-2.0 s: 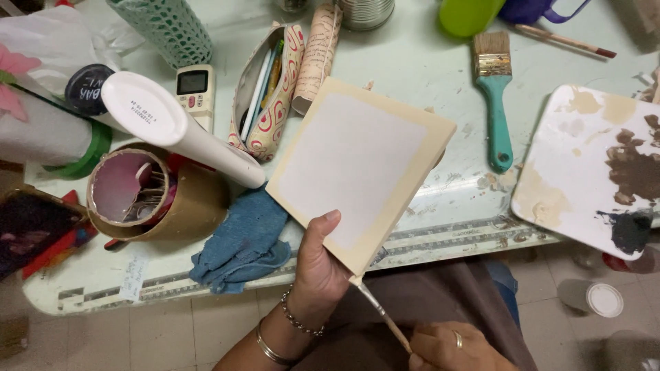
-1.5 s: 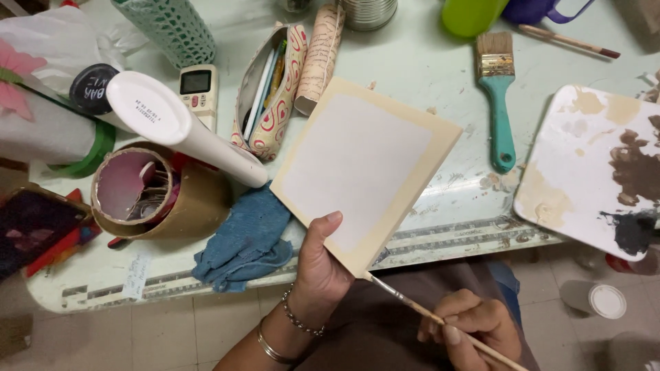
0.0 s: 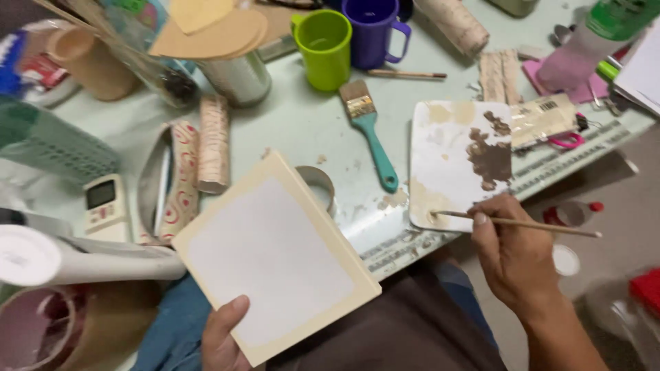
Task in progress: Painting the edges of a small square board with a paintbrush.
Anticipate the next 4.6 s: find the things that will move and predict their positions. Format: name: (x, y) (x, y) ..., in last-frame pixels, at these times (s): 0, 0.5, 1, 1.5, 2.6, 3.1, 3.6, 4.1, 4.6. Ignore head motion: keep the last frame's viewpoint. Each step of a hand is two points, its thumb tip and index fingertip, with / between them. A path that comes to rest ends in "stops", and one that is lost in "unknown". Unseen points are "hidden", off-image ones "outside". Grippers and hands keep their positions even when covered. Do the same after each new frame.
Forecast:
square white board with cream edges: (272, 258) (264, 272) (270, 287) (271, 286) hidden (255, 276) (262, 278) stops
long thin wooden paintbrush: (510, 223) (463, 280) (495, 285) (499, 284) (497, 195) (433, 285) (461, 277) (468, 287) (454, 288)
left hand: (243, 300)/(252, 260) (226, 296)/(260, 273) (232, 307)/(286, 272) (233, 306)/(275, 265) unknown
right hand: (481, 216)/(476, 216) (461, 288)/(456, 274) (467, 304)/(447, 293) (452, 276)/(444, 260) (486, 198)/(478, 192) (422, 279)/(413, 264) (438, 271)/(426, 256) (439, 279)/(427, 267) (434, 285)/(422, 271)

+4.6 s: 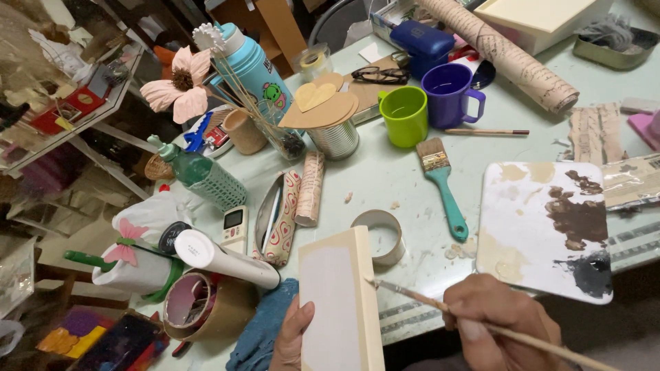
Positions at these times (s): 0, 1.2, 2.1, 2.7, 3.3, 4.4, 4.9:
long thin wooden paintbrush: (485, 325) (501, 283) outside outside (465, 359) (460, 363) outside
right hand: (466, 318)/(457, 305) (471, 289)/(466, 286) outside outside outside/(479, 354) outside/(450, 355) unknown

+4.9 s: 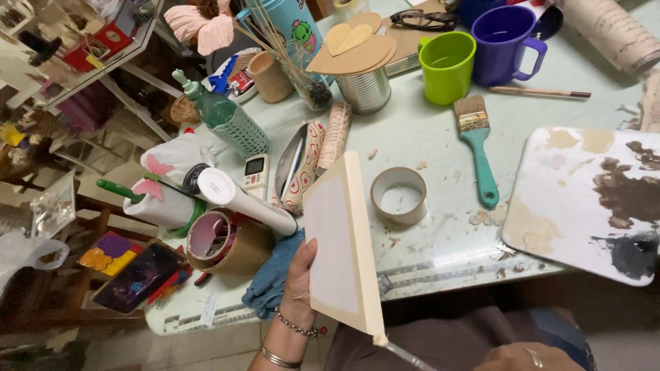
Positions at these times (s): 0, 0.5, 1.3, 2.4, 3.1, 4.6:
square white board with cream edges: (339, 245) (346, 244) (348, 242) (351, 243) (355, 238) (370, 255)
long thin wooden paintbrush: (462, 335) (456, 355) (457, 353) (531, 317) (536, 326) (508, 244)
left hand: (317, 244)/(332, 223) (320, 244)/(335, 222) (322, 244)/(336, 226) (323, 245)/(338, 224) (325, 243)/(333, 221) (347, 259)/(342, 236)

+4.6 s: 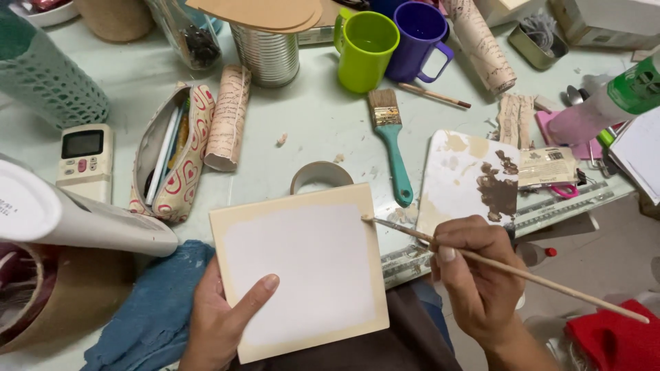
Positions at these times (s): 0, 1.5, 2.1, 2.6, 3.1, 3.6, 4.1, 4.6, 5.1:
square white board with cream edges: (299, 270) (315, 226) (319, 239) (319, 257) (307, 242) (299, 237) (281, 233) stops
long thin wooden paintbrush: (495, 264) (447, 313) (439, 305) (454, 261) (586, 266) (524, 247) (473, 328) (473, 321) (471, 308)
left hand: (272, 281)/(257, 247) (304, 299)/(274, 249) (314, 323)/(288, 262) (289, 313)/(286, 267) (273, 282)/(281, 243) (274, 283)/(275, 244) (282, 286)/(259, 242) (284, 287)/(257, 245) (286, 290)/(260, 247)
right hand: (449, 245)/(444, 244) (420, 310)/(424, 281) (385, 303)/(419, 261) (410, 285)/(434, 238) (531, 247)/(527, 244) (484, 243)/(484, 240) (456, 318)/(463, 312) (431, 327)/(432, 319) (438, 288)/(442, 276)

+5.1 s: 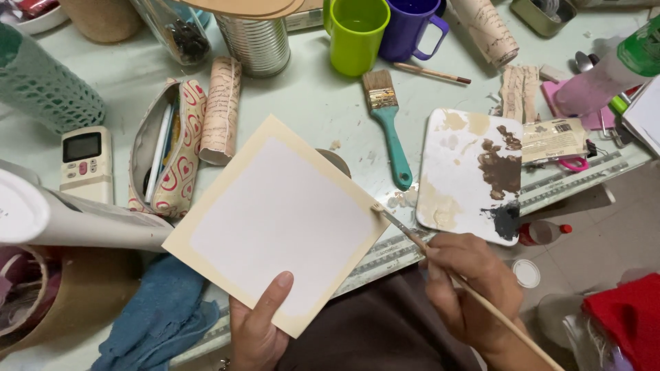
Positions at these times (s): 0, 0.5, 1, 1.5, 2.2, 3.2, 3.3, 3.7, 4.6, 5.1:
square white board with cream edges: (277, 224) (278, 225) (280, 226) (294, 230) (298, 236) (286, 225) (285, 224) (283, 225) (277, 225) (284, 238)
long thin wooden paintbrush: (467, 289) (451, 301) (439, 320) (474, 267) (497, 243) (440, 316) (415, 320) (453, 303) (537, 241) (438, 299)
left hand: (285, 279)/(259, 239) (287, 281)/(263, 243) (290, 282)/(264, 244) (298, 287)/(273, 246) (302, 290)/(278, 248) (287, 280)/(262, 238) (287, 279)/(262, 239) (285, 280)/(261, 237) (259, 277)/(255, 239) (252, 269)/(262, 249)
right hand: (434, 270)/(437, 258) (422, 298)/(434, 279) (424, 309)/(423, 300) (438, 245)/(434, 232) (425, 220)/(420, 216) (429, 317)/(432, 317) (419, 330)/(416, 326) (430, 292)/(435, 277) (483, 235)/(481, 234) (437, 311)/(449, 306)

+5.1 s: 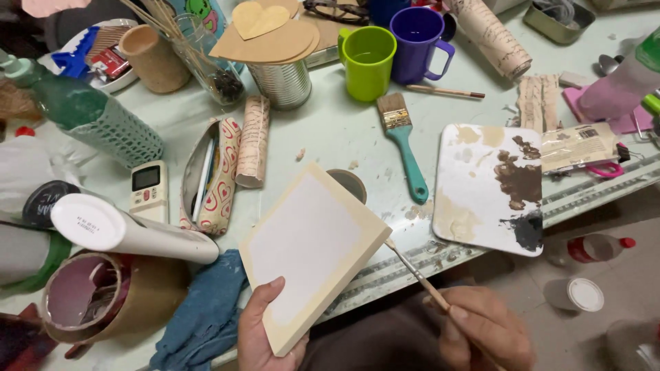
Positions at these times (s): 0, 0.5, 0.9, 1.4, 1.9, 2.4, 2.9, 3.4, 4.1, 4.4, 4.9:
long thin wooden paintbrush: (445, 307) (465, 303) (434, 338) (497, 298) (450, 246) (436, 245) (503, 277) (435, 312) (476, 318) (424, 317) (418, 312)
right hand: (446, 318)/(457, 313) (455, 314)/(469, 307) (465, 312)/(478, 302) (471, 294)/(476, 290) (442, 245)/(447, 253) (436, 240)/(447, 258) (481, 272)/(478, 269) (432, 324)/(436, 314) (454, 315)/(454, 306) (419, 336)/(430, 323) (430, 332)/(431, 311)

